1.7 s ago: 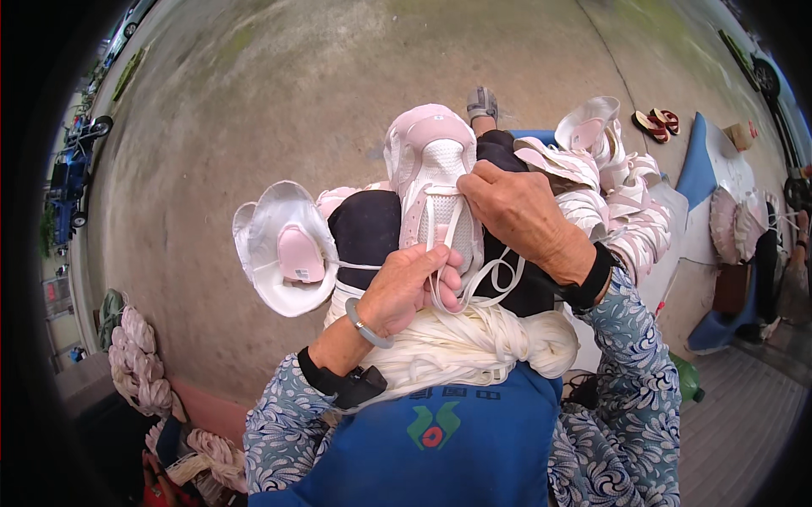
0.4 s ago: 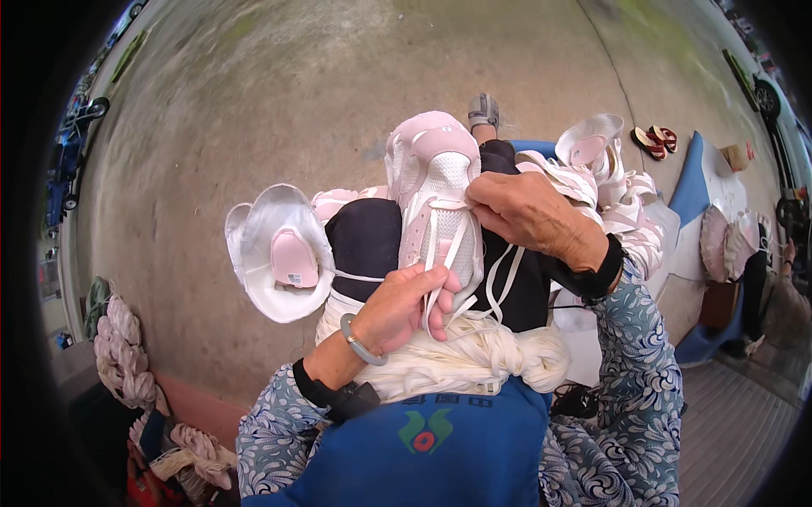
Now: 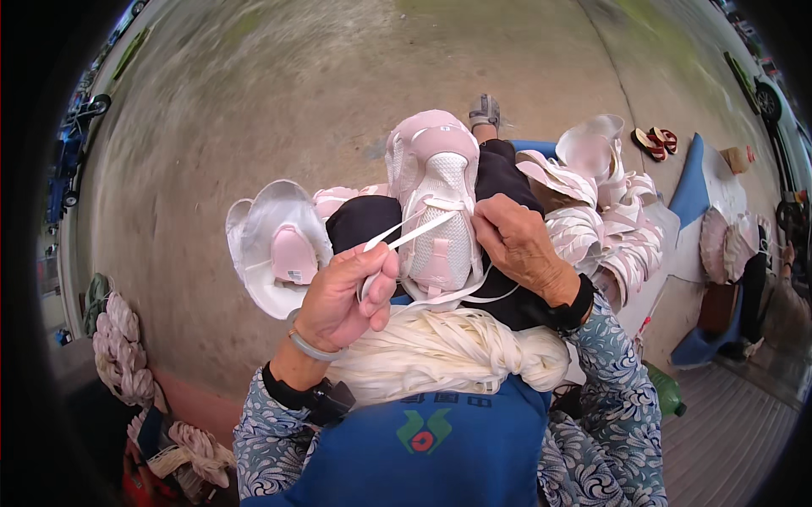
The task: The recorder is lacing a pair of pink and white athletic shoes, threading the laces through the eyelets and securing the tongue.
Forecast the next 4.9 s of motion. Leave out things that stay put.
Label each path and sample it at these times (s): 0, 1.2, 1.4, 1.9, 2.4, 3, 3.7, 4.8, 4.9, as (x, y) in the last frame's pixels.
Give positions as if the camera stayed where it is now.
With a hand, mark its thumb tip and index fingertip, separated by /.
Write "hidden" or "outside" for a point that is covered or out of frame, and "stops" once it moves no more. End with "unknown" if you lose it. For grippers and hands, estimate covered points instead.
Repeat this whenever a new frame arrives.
pink and white shoe upper: (440, 215) (452, 230) (447, 223) (446, 225) (452, 220) (452, 214) (442, 214) (448, 217) (449, 217)
flat white shoelace: (415, 231) (432, 242) (418, 233) (450, 288) (448, 267) (446, 260) (438, 241) (428, 224) (430, 223)
left hand: (376, 246)/(390, 269) (321, 248)/(334, 283) (300, 230)/(306, 259) (430, 337)/(425, 366) (463, 357)/(461, 362) (419, 251)/(439, 242) (427, 268)/(441, 285) (147, 328)/(152, 336) (142, 329)/(145, 335)
right hand: (476, 222)/(482, 215) (569, 298)/(547, 291) (544, 313)/(534, 298) (594, 322)/(568, 320) (447, 276)/(447, 264) (408, 330)/(405, 331) (416, 385)/(413, 371) (585, 223)/(577, 223) (585, 222)/(578, 222)

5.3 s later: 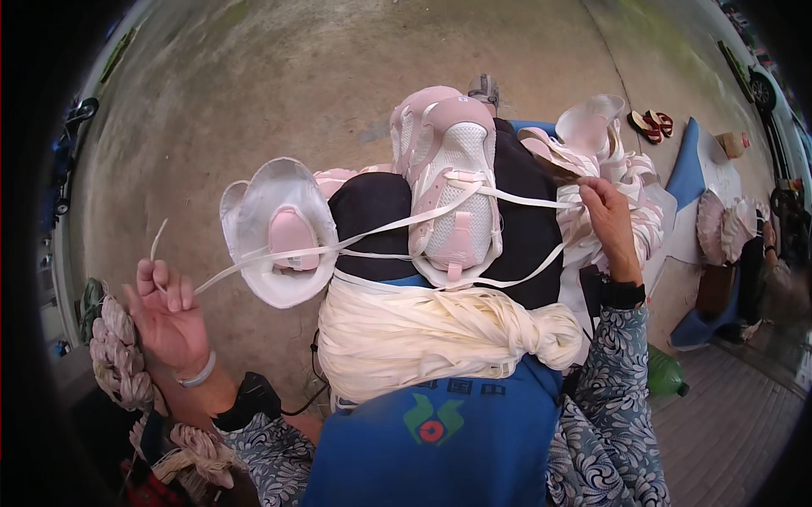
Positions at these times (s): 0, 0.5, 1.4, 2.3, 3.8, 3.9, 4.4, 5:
flat white shoelace: (467, 193) (467, 190) (463, 188) (459, 190) (464, 185) (462, 184) (462, 183) (459, 175)
left hand: (134, 293)/(149, 263) (397, 223)/(398, 222) (401, 225)/(405, 228) (414, 207)/(411, 211) (428, 186)/(424, 174) (432, 197)/(427, 169) (419, 205)/(429, 170) (423, 198)/(428, 170)
right hand: (586, 182)/(582, 179) (529, 214)/(526, 193) (527, 289)/(524, 278) (516, 271)/(519, 266) (496, 195)/(502, 199) (503, 192)/(511, 185) (496, 214)/(494, 194) (488, 212)/(492, 199)

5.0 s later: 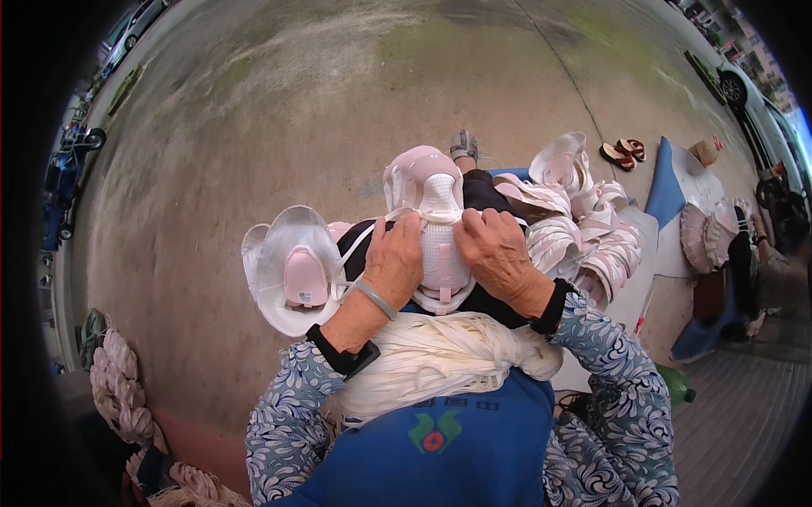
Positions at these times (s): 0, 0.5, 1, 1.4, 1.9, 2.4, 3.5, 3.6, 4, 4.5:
flat white shoelace: (439, 217) (427, 220) (420, 219) (439, 294) (483, 277) (449, 276) (442, 228) stops
left hand: (411, 239)/(414, 216) (414, 237)/(415, 216) (410, 241)/(406, 225) (439, 235)/(464, 266) (561, 414)/(549, 408) (437, 247)/(463, 265) (428, 233)/(424, 224) (428, 231)/(426, 225) (426, 234)/(423, 229) (425, 227)/(409, 236)
right hand: (465, 245)/(467, 234) (424, 241)/(429, 235) (427, 236)/(437, 233) (446, 474)/(439, 467) (490, 286)/(473, 300) (422, 359)/(435, 363) (455, 254)/(450, 231) (453, 259)/(445, 235) (459, 266)/(454, 234) (463, 246)/(468, 230)

